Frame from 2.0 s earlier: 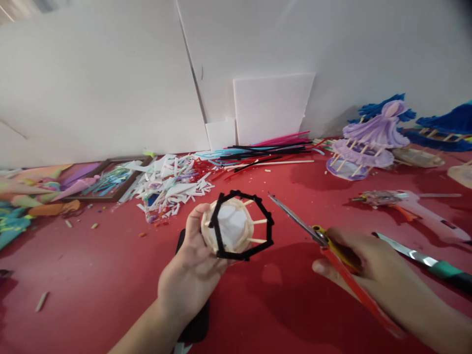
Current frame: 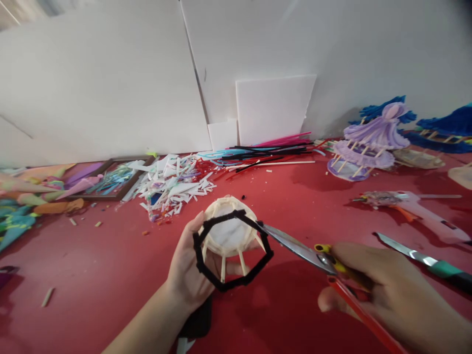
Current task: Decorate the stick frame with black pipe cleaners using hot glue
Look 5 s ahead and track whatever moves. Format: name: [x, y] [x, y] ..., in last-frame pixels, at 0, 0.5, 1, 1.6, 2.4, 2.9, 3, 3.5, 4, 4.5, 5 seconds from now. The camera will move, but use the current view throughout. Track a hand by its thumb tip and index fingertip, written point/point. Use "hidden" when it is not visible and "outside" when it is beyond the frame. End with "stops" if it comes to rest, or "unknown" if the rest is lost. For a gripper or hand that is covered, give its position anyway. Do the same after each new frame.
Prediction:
wooden stick frame with black rim: [232, 242] [235, 235] [230, 239] [231, 242] [217, 227] [244, 233] [249, 235] [233, 216] [235, 216] [236, 218] [241, 227]
scissors with red and yellow handles: [330, 265] [330, 262] [330, 258] [330, 258] [332, 244] [326, 250] [330, 251] [328, 244] [326, 241] [326, 247] [327, 234]
left hand: [208, 213]/[235, 210] [211, 218]/[231, 207] [194, 252]/[206, 206] [195, 256]/[208, 207] [192, 209]/[207, 199] [217, 219]/[231, 209] [220, 219]/[229, 204] [211, 226]/[205, 198] [227, 232]/[208, 199] [223, 229]/[208, 199] [222, 229]/[219, 201]

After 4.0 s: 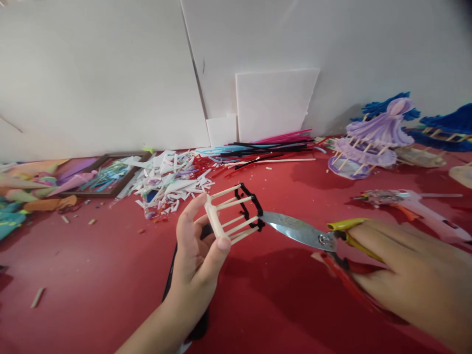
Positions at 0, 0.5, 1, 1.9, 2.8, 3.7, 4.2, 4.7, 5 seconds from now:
wooden stick frame with black rim: [234, 215] [235, 218] [240, 226] [244, 233] [222, 236] [212, 228] [214, 233] [233, 229] [228, 222]
scissors with red and yellow handles: [327, 241] [328, 247] [328, 234] [325, 239] [336, 236] [322, 232] [327, 219] [331, 238] [327, 251]
left hand: [225, 232]/[205, 197] [220, 229]/[205, 197] [220, 229]/[216, 199] [227, 228]/[223, 204] [205, 212]/[215, 201] [192, 217]/[207, 203] [200, 220]/[214, 203] [209, 220]/[222, 218] [197, 208]/[210, 205]
right hand: [345, 249]/[343, 239] [323, 258]/[342, 252] [320, 248]/[337, 230] [327, 253]/[338, 244] [319, 256]/[338, 249] [308, 256]/[330, 254] [321, 233]/[340, 235] [314, 260]/[331, 250] [317, 272]/[332, 257]

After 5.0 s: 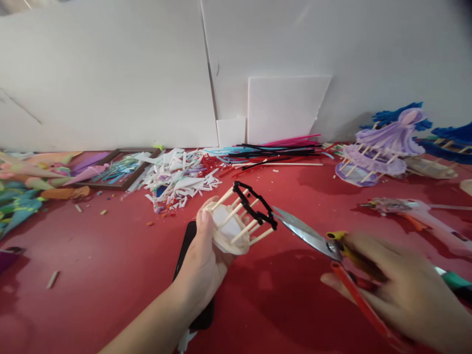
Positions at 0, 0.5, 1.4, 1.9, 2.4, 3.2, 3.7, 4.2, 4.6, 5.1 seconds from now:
wooden stick frame with black rim: [237, 218] [229, 218] [317, 217] [374, 189] [369, 189] [353, 193] [325, 200] [325, 196] [323, 194] [298, 201]
scissors with red and yellow handles: [334, 252] [338, 230] [342, 203] stops
left hand: [209, 203]/[220, 202] [206, 211]/[224, 209] [298, 314]/[296, 268] [294, 247]/[282, 214] [305, 218]/[291, 192] [305, 205]/[297, 184] [250, 198]/[247, 174] [207, 170]/[214, 157] [225, 178]/[225, 161] [220, 179]/[215, 172]

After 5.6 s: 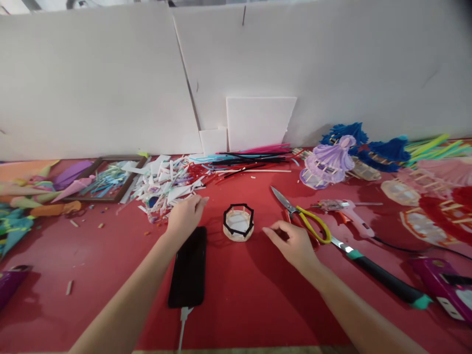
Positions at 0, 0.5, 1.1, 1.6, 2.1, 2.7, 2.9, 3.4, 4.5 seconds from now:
wooden stick frame with black rim: [238, 222] [237, 221] [244, 225] [247, 232] stops
black pipe cleaner: [239, 170] [239, 170] [240, 171] [240, 180] [242, 226] [241, 225] [239, 227] [236, 230] [238, 232]
left hand: [205, 203]/[204, 201] [224, 231]/[228, 207] [225, 232]/[236, 212] [224, 236]/[242, 214] [221, 232]/[221, 214] [221, 232]/[229, 233] [215, 233]/[223, 238] [226, 237]/[232, 232] [231, 235]/[234, 241]
right hand: [267, 229]/[270, 239] [264, 197]/[262, 194] [249, 166]/[248, 160] [261, 175]/[256, 177] [258, 219]/[253, 221] [268, 216]/[270, 220] [265, 221]/[272, 225] [262, 222]/[265, 229] [258, 218]/[261, 225]

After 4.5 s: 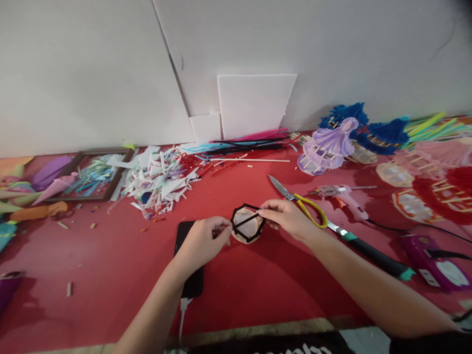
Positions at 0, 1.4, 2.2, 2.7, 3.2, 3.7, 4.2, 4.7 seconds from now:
scissors with red and yellow handles: [293, 198] [293, 198] [290, 199] [285, 224] [277, 259] [269, 246] [269, 244] [279, 257]
black pipe cleaner: [237, 226] [232, 225] [231, 224] [231, 224] [231, 223] [236, 213] [241, 206] [252, 215]
left hand: [230, 229]/[234, 234] [234, 222]/[236, 219] [215, 222]/[216, 228] [214, 220]/[218, 222] [229, 219]/[229, 228] [233, 220]/[232, 227] [232, 221]/[232, 228] [236, 241]/[247, 233]
right hand: [257, 210]/[260, 216] [250, 188]/[250, 191] [306, 221]/[301, 210] unknown

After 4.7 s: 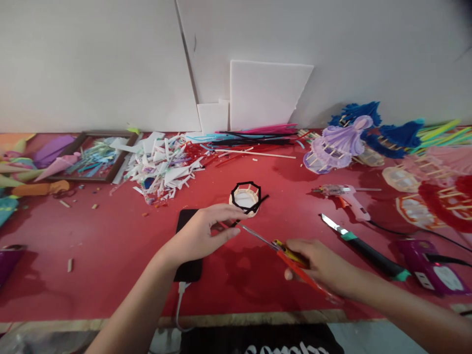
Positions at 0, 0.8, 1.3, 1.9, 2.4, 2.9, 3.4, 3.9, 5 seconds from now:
wooden stick frame with black rim: [245, 200] [245, 200] [245, 200] [245, 200] [245, 200] [245, 200] [245, 200] [236, 187] [227, 176]
scissors with red and yellow handles: [279, 249] [291, 229] [290, 205] stops
black pipe cleaner: [257, 205] [235, 185] [258, 207] [240, 209] [246, 234] [259, 173] [259, 173] [259, 173] [244, 203]
short black pipe cleaner piece: [232, 227] [232, 227] [232, 227] [254, 235] [250, 240] [257, 175] [257, 175] [257, 175] [242, 205]
long black pipe cleaner: hidden hidden hidden hidden hidden [248, 134] [241, 131] [232, 129] [224, 200]
left hand: [238, 228]/[249, 222] [232, 225]/[239, 210] [248, 234]/[254, 229] [238, 212]/[234, 200] [239, 214]/[232, 199] [205, 194]/[208, 192] [246, 222]/[241, 194] [228, 194]/[236, 188] [205, 221]/[210, 233]
right hand: [280, 271]/[294, 268] [283, 246]/[300, 248] [294, 216]/[286, 208] [246, 221]/[239, 224] [243, 222]/[240, 230] [255, 163]/[254, 158] unknown

